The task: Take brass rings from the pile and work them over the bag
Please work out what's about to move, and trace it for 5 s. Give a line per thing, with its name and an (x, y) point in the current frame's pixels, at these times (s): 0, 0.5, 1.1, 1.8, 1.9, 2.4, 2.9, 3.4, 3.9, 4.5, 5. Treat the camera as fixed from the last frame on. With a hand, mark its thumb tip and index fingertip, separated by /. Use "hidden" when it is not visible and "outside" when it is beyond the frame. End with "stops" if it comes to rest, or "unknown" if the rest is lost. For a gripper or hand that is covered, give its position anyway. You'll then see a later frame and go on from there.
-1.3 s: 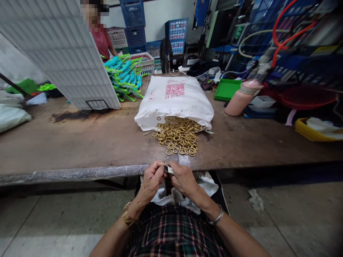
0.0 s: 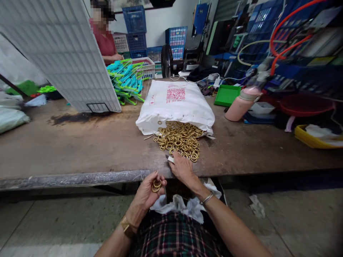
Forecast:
small white-handled knife: (171, 159) (174, 163) (176, 164) (176, 167) (173, 170) (170, 168) (171, 153) (175, 157) (172, 159) (171, 161) (166, 168)
brass ring: hidden (166, 166) (168, 173) (166, 170) (165, 170) (165, 177) hidden hidden hidden hidden hidden
brass ring: hidden hidden hidden hidden hidden hidden hidden (164, 160) (162, 165) stops
left hand: (158, 172)/(158, 180) (162, 168)/(163, 165) (167, 173)/(169, 174) (163, 171)/(164, 177) (163, 170)/(163, 177) (165, 175)/(164, 182) (162, 176)/(163, 177) (157, 167)/(158, 166) (162, 164)/(163, 167) (161, 165)/(161, 171) (160, 165)/(160, 171)
right hand: (171, 161)/(173, 157) (170, 164)/(171, 165) (167, 168)/(170, 171) (170, 167)/(169, 173) (169, 170)/(168, 176) (175, 173)/(171, 170) (174, 154)/(173, 153) (167, 158)/(167, 161) (165, 161)/(166, 166) (164, 161)/(166, 167) (168, 172)/(163, 169)

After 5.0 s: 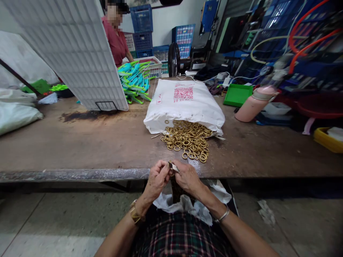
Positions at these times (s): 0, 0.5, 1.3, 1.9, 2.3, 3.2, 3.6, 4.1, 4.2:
small white-handled knife: (174, 167) (181, 159) (179, 166) (177, 165) (177, 166) (177, 166) (184, 156) (182, 160) (181, 160)
brass ring: (170, 166) (171, 173) hidden hidden hidden hidden hidden hidden hidden
brass ring: hidden hidden (173, 167) (168, 168) (169, 171) (172, 174) hidden hidden hidden
left hand: (169, 164)/(170, 170) (168, 173)/(167, 180) (160, 169)/(160, 172) (169, 169)/(170, 173) (169, 170)/(170, 176) (170, 175)/(169, 181) (166, 172)/(166, 174) (167, 169)/(166, 168) (166, 168)/(166, 166)
right hand: (177, 171)/(171, 169) (184, 164)/(180, 162) (172, 165)/(174, 170) (170, 165)/(173, 175) (169, 166)/(173, 174) (181, 170)/(177, 169) (185, 158)/(186, 154) (176, 161)/(175, 162) (173, 162)/(173, 163)

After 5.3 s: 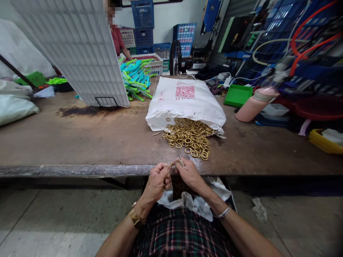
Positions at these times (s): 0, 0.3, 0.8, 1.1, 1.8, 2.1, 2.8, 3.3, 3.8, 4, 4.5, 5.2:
small white-handled knife: (181, 162) (174, 170) (182, 158) (179, 150) (178, 153) (190, 160) (194, 162) (193, 158) (189, 158) (183, 166) (181, 165) (187, 150)
handful of brass rings: (165, 183) (168, 185) (173, 188) (175, 189) hidden hidden hidden hidden hidden hidden hidden hidden
brass ring: hidden hidden hidden hidden hidden (179, 164) (184, 165) (185, 162) (180, 164) (180, 164) (181, 166) (177, 182)
left hand: (170, 166)/(169, 170) (170, 165)/(168, 170) (185, 184)/(180, 189) (177, 180)/(177, 182) (183, 182)/(184, 183) (181, 166)/(180, 160) (186, 166)/(187, 167) (187, 162)/(185, 170) (180, 164)/(180, 170) (180, 163)/(180, 170) (183, 168)/(182, 175) (180, 168)/(180, 176)
right hand: (175, 162)/(175, 169) (175, 173)/(170, 172) (185, 162)/(182, 160) (182, 153)/(181, 149) (183, 156)/(181, 154) (183, 163)/(184, 167) (187, 160)/(187, 169) (185, 161)/(187, 166) (183, 159)/(183, 165) (183, 167)/(179, 169) (186, 168)/(181, 167) (190, 152)/(190, 150)

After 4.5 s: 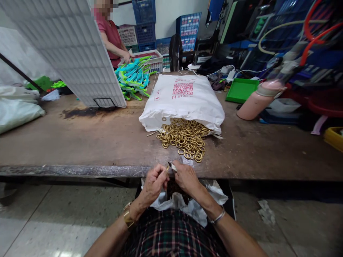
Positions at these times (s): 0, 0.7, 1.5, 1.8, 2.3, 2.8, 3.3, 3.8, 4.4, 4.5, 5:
small white-handled knife: (173, 166) (180, 151) (176, 152) (176, 152) (171, 160) (172, 156) (173, 158) (168, 166) (183, 155) (185, 156) (179, 160)
brass ring: (168, 169) (163, 185) hidden hidden hidden hidden hidden hidden (158, 184) (157, 183) hidden
brass ring: hidden hidden hidden hidden (164, 160) (164, 162) (163, 162) (162, 164) (165, 171) (164, 170) hidden
left hand: (169, 171)/(169, 179) (167, 172)/(167, 179) (162, 169)/(160, 174) (161, 166)/(159, 172) (164, 161)/(164, 166) (162, 163)/(164, 167) (163, 162)/(163, 169) (162, 161)/(161, 168) (165, 168)/(168, 174) (164, 168)/(166, 171) (161, 164)/(161, 164)
right hand: (177, 171)/(173, 169) (183, 153)/(184, 151) (177, 153)/(179, 153) (176, 154)/(178, 150) (166, 159)/(165, 162) (166, 157)/(167, 166) (166, 158)/(168, 165) (172, 170)/(167, 167) (185, 158)/(186, 154) (186, 158)/(188, 156) (173, 160)/(174, 164)

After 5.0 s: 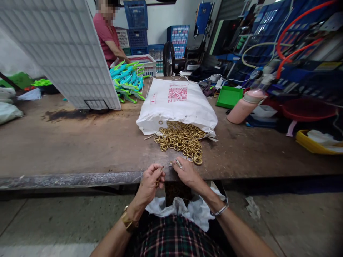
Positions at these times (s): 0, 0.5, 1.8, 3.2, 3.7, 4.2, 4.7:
small white-handled knife: (178, 163) (174, 163) (175, 163) (161, 153) (202, 150) (180, 148) (176, 138)
brass ring: (171, 164) (164, 169) (166, 171) hidden hidden hidden hidden
left hand: (162, 168)/(162, 169) (164, 171)/(166, 174) (166, 170)/(166, 176) (174, 190)/(174, 187) (175, 193)/(177, 191) (187, 199)/(189, 202) (168, 171)/(169, 176)
right hand: (173, 164)/(175, 168) (165, 166)/(168, 170) (169, 166)/(168, 172) (164, 154)/(163, 146) (200, 152)/(204, 144) (178, 148)/(182, 144) (176, 140)/(176, 134)

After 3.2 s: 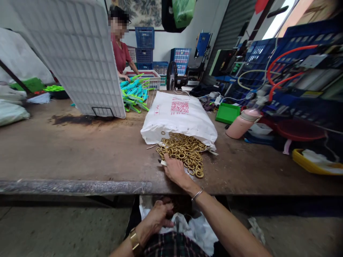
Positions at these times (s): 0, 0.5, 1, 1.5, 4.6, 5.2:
small white-handled knife: (163, 163) (204, 163) (182, 159) (179, 148) (185, 163) (185, 185)
left hand: (175, 203)/(174, 201) (176, 206)/(178, 205) (190, 214)/(191, 217) (171, 182)/(171, 188) (187, 187)/(183, 184) (178, 184)/(177, 192)
right hand: (166, 165)/(165, 156) (201, 164)/(205, 157) (180, 159)/(183, 156) (179, 151)/(178, 145) (185, 163)/(181, 155) (179, 182)/(175, 183)

